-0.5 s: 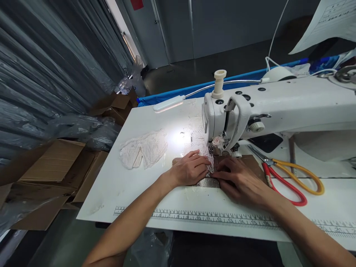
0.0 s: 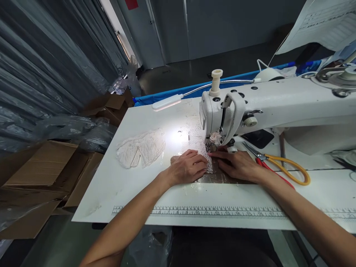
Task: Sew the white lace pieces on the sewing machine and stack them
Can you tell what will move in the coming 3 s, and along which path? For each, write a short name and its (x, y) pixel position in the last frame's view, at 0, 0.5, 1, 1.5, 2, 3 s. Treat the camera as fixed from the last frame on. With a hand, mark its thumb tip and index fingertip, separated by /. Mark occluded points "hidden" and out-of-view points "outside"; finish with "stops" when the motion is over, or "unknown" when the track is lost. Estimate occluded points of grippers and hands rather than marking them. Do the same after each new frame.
white lace piece: (200, 154) (200, 152) (199, 150) (198, 146) (198, 145) (197, 140)
left hand: (207, 170)/(207, 169) (205, 170)/(206, 172) (205, 176)/(208, 172) (205, 173)/(208, 164) (205, 171)/(208, 159) (207, 170)/(207, 152)

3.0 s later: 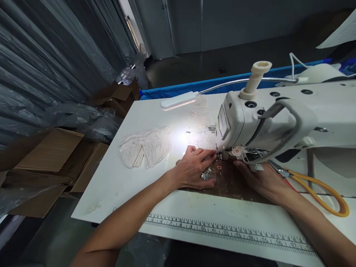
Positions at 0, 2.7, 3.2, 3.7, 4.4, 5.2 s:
white lace piece: hidden (190, 221) (219, 208) (221, 185) (210, 186) (206, 185)
left hand: (217, 181)/(217, 160) (193, 200)/(202, 180) (208, 199)/(199, 192) (203, 171)/(201, 164) (207, 182)/(204, 167) (204, 176)/(199, 161)

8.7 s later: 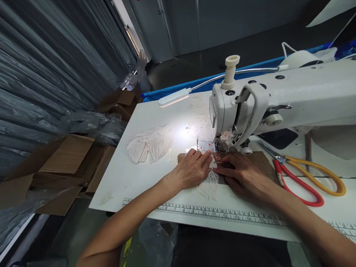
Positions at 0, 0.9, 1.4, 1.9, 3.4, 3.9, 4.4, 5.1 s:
white lace piece: (208, 176) (209, 164) (208, 162) (209, 162) (208, 151) stops
left hand: (211, 169)/(212, 159) (213, 160)/(216, 152) (213, 161)/(216, 153) (215, 162)/(216, 156) (213, 172)/(212, 171) (208, 167)/(215, 160) (212, 161)/(212, 161) (215, 169)/(213, 170)
right hand: (227, 176)/(213, 173) (228, 171)/(215, 163) stops

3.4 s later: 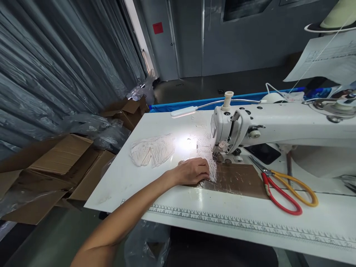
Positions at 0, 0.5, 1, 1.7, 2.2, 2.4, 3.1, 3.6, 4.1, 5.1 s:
white lace piece: (206, 159) (207, 161) (207, 160) (206, 161) (206, 161) (206, 161) (206, 157) (205, 154) (204, 152) (204, 149)
left hand: (210, 178)/(209, 178) (206, 174)/(212, 167) (210, 167)/(210, 167) (212, 176)/(210, 177) (211, 176)/(211, 177) (211, 180)/(211, 180) (211, 187)/(210, 181) (210, 184)/(213, 173) (212, 180)/(213, 167) (214, 179)/(215, 158)

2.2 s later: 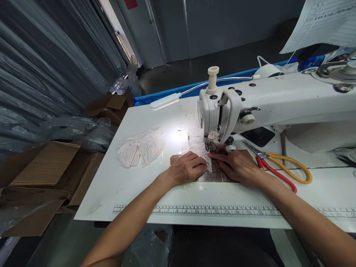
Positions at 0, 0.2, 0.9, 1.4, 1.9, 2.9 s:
white lace piece: (199, 152) (199, 152) (199, 148) (198, 145) (197, 144) (196, 140)
left hand: (205, 168)/(205, 169) (206, 173)/(206, 172) (206, 180)/(204, 173) (205, 177)/(207, 164) (206, 173)/(207, 158) (209, 171)/(208, 149)

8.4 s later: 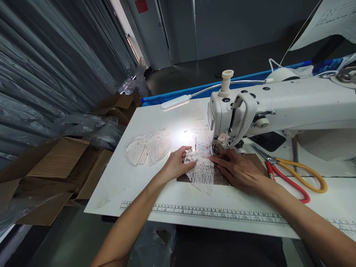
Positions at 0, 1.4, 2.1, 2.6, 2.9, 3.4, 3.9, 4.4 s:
left hand: (198, 163)/(193, 150) (197, 165)/(192, 149) (198, 165)/(191, 150) (196, 159)/(191, 150) (195, 159)/(190, 150) (211, 170)/(212, 162) (209, 171)/(208, 158) (214, 168)/(213, 156)
right hand: (220, 168)/(210, 158) (218, 168)/(208, 158) (223, 176)/(211, 167) (222, 176)/(210, 169) (222, 175)/(210, 169) (222, 175)/(209, 167) (223, 174)/(211, 166) (226, 171)/(215, 164)

